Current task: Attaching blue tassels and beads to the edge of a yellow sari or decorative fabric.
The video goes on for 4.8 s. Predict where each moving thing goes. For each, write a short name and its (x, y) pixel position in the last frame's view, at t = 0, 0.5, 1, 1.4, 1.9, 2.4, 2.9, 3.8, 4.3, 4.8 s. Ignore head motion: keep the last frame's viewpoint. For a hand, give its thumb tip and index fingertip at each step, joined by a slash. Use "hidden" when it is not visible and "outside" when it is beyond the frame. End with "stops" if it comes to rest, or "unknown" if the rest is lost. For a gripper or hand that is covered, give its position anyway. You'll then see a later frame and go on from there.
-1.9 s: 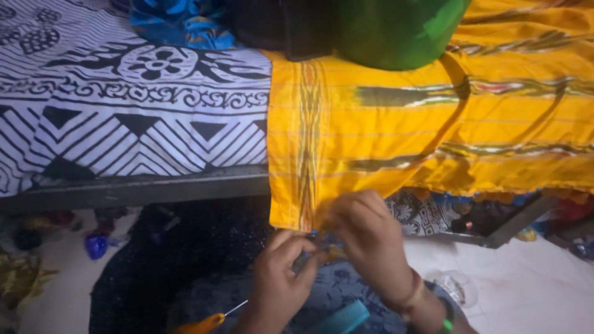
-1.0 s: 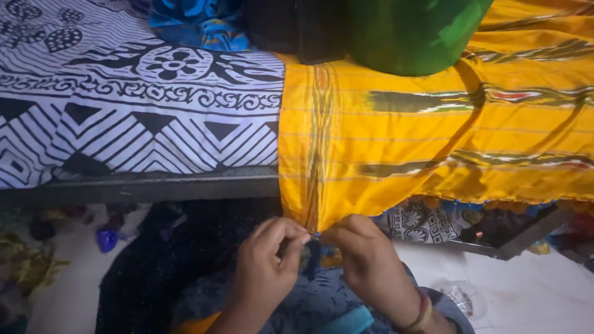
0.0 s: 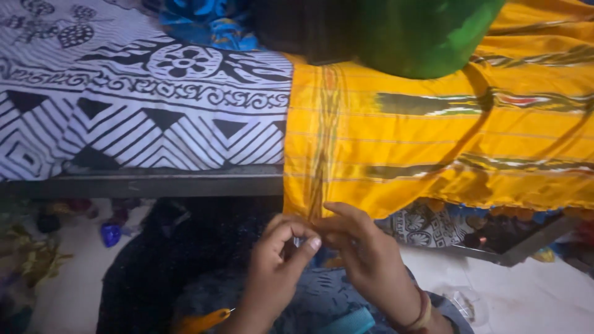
black-handled scissors: hidden hidden hidden hidden hidden hidden hidden hidden (389, 290) (410, 266)
blue thread bundle with needle: hidden hidden (331, 254) (320, 257) (314, 247) (308, 237) (312, 232) (307, 233) (296, 241) (311, 239)
thin gold thread: hidden hidden hidden (317, 233) (302, 237) (306, 226) (310, 216) (301, 232) hidden hidden
left hand: (317, 242)/(312, 242) (323, 245)/(317, 238) (319, 232)/(320, 227) (304, 240)/(304, 239) (298, 252)/(298, 252) (300, 230)/(301, 217) (302, 228)/(303, 228) (291, 236)/(288, 238) (282, 209)/(282, 193) (317, 224)/(319, 223)
right hand: (334, 239)/(330, 210) (339, 248)/(331, 232) (356, 238)/(356, 227) (342, 250)/(343, 245) (337, 222)/(323, 218) (397, 310)/(395, 305) outside unknown

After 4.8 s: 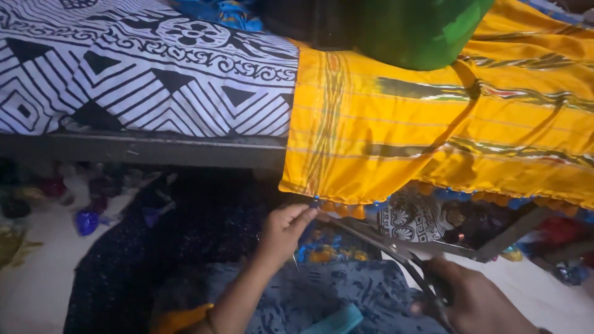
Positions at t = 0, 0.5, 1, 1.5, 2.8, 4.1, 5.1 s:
yellow sari: (416, 122) (416, 122) (416, 122) (416, 122) (419, 118) (419, 103) (424, 97)
black-handled scissors: (397, 252) (370, 225) (373, 256) hidden hidden hidden hidden
blue thread bundle with needle: (308, 225) (308, 226) (299, 251) (276, 316) hidden hidden hidden
left hand: (314, 212)/(315, 212) (313, 216)/(320, 218) (302, 242)/(309, 248) outside (310, 190)/(326, 193) (309, 227)/(315, 216) (306, 218)/(323, 223)
right hand: (411, 309)/(428, 282) (379, 277)/(394, 238) (403, 285)/(397, 277) (372, 309)/(358, 305) (382, 232)/(380, 227) (330, 241)/(325, 232) (319, 243)/(314, 230)

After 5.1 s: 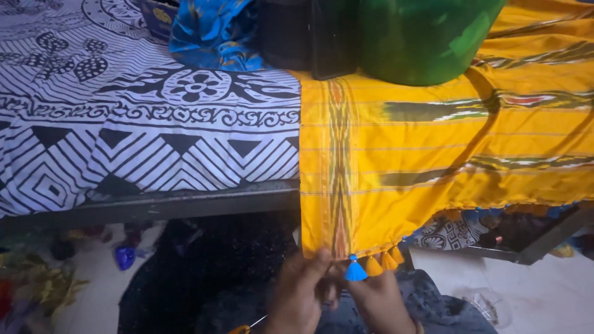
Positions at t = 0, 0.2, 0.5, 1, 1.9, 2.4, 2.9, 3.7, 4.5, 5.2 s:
yellow sari: (429, 147) (427, 147) (431, 142) (423, 142) (418, 123) (422, 142) (419, 144) (400, 137) (409, 130) (414, 131)
turquoise comb: (381, 332) (381, 332) (381, 332) (381, 332) (381, 332) (381, 332) (381, 332) (381, 332) (362, 263) (366, 270)
blue thread bundle with needle: hidden hidden hidden (332, 251) (361, 195) (401, 233) (316, 264) (313, 261) (308, 266) (308, 253)
left hand: (321, 250)/(339, 254) (320, 250)/(334, 250) (331, 249)/(341, 244) (323, 245)/(336, 242) (314, 231)/(330, 224) (315, 263)/(319, 252) (309, 255)/(317, 257) (310, 233)/(313, 225) (314, 234)/(320, 235) (312, 235)/(318, 234)
right hand: (337, 273)/(331, 259) (358, 274)/(360, 263) (346, 254)/(348, 241) (356, 230)/(360, 228) (442, 123)/(457, 124) (561, 196)/(555, 192) outside/(329, 326) (337, 276)/(334, 264) (378, 271)/(343, 250) (367, 273)/(339, 257)

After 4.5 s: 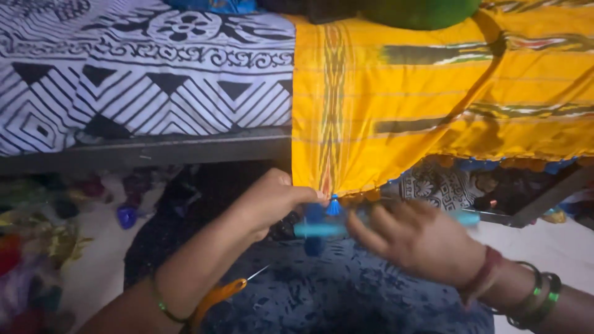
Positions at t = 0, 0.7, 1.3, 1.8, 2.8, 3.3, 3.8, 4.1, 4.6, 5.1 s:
yellow sari: (427, 93) (434, 93) (431, 96) (432, 97) (429, 108) (430, 110) (439, 111) (430, 110) stops
turquoise comb: (371, 225) (376, 231) (375, 208) (391, 279) hidden hidden hidden hidden hidden hidden
blue thread bundle with needle: (314, 232) (314, 220) (305, 232) (315, 227) (323, 231) (327, 233) (328, 233) (328, 232) (340, 249) hidden
left hand: (322, 198)/(328, 199) (320, 199)/(325, 199) (320, 201)/(324, 201) (319, 212)/(323, 215) (328, 223)/(334, 219) (317, 218)/(315, 222) (336, 221)/(344, 221) (324, 218)/(328, 220) (330, 217)/(333, 216) (336, 221)/(346, 222)
right hand: (386, 236)/(352, 213) (375, 237)/(348, 218) (360, 229)/(346, 204) (357, 312)/(350, 298) (346, 243)/(341, 244) (468, 89)/(474, 89) (363, 243)/(358, 230) (481, 115)/(488, 108) (367, 234)/(358, 223) (357, 268)/(354, 257)

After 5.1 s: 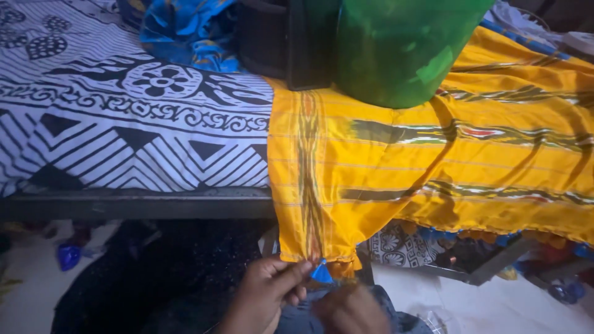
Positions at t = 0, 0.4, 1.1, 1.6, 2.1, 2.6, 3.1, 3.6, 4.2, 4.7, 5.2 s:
yellow sari: (395, 163) (394, 163) (387, 164) (406, 147) stops
green plastic container: (407, 51) (407, 51) (407, 51) (407, 51) (407, 51) (407, 51) (407, 51) (407, 51) (407, 51) (407, 51) (400, 23)
blue thread bundle with needle: hidden hidden (285, 319) (303, 254) stops
thin gold thread: hidden hidden hidden hidden hidden hidden outside outside (324, 329) hidden hidden
left hand: (305, 266)/(315, 266) (304, 262)/(315, 267) (296, 261)/(303, 265) outside/(349, 294) (344, 332)/(351, 318) (367, 332)/(367, 324) (366, 333)/(368, 332) outside (312, 321)/(318, 323) (376, 147)/(361, 141) (390, 90)/(386, 88)
right hand: (325, 316)/(322, 305) (381, 210)/(358, 188) (337, 327)/(335, 321) (396, 289)/(390, 279) (463, 271)/(456, 264) (481, 280)/(473, 275) (533, 296)/(522, 297) (548, 305)/(536, 299) outside (559, 130)/(567, 136) outside

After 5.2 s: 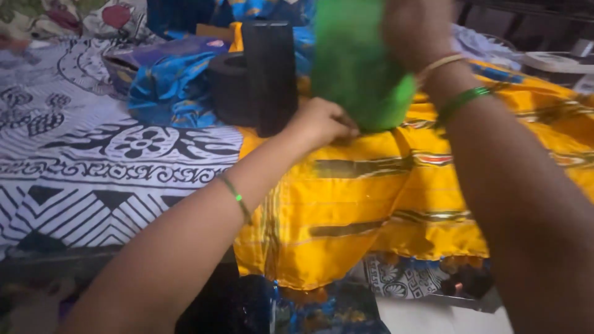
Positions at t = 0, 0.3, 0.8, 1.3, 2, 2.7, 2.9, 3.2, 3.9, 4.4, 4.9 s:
yellow sari: (371, 190) (371, 190) (371, 190) (371, 190) (371, 190) (371, 190) (371, 190) (371, 190) (371, 190) (377, 199) (373, 208)
green plastic container: (360, 65) (389, 63) (354, 131) stops
blue thread bundle with needle: (255, 328) (255, 328) (255, 328) (255, 328) (255, 328) (255, 328) (255, 328) (255, 328) (255, 328) (255, 328) outside
thin gold thread: hidden hidden hidden outside outside (334, 333) (336, 333) outside (312, 333) hidden hidden
left hand: (354, 131)/(351, 128) (359, 129)/(343, 114) (287, 225)/(283, 223) outside outside (295, 331)/(296, 330) (290, 332)/(295, 328) (287, 333)/(293, 332) outside (283, 283)/(294, 281) (294, 300)/(303, 289)
right hand: (397, 5)/(403, 16) (470, 18)/(463, 21) (443, 197)/(426, 205) outside outside outside outside outside/(400, 326) outside/(346, 332) outside (309, 328)/(298, 314)

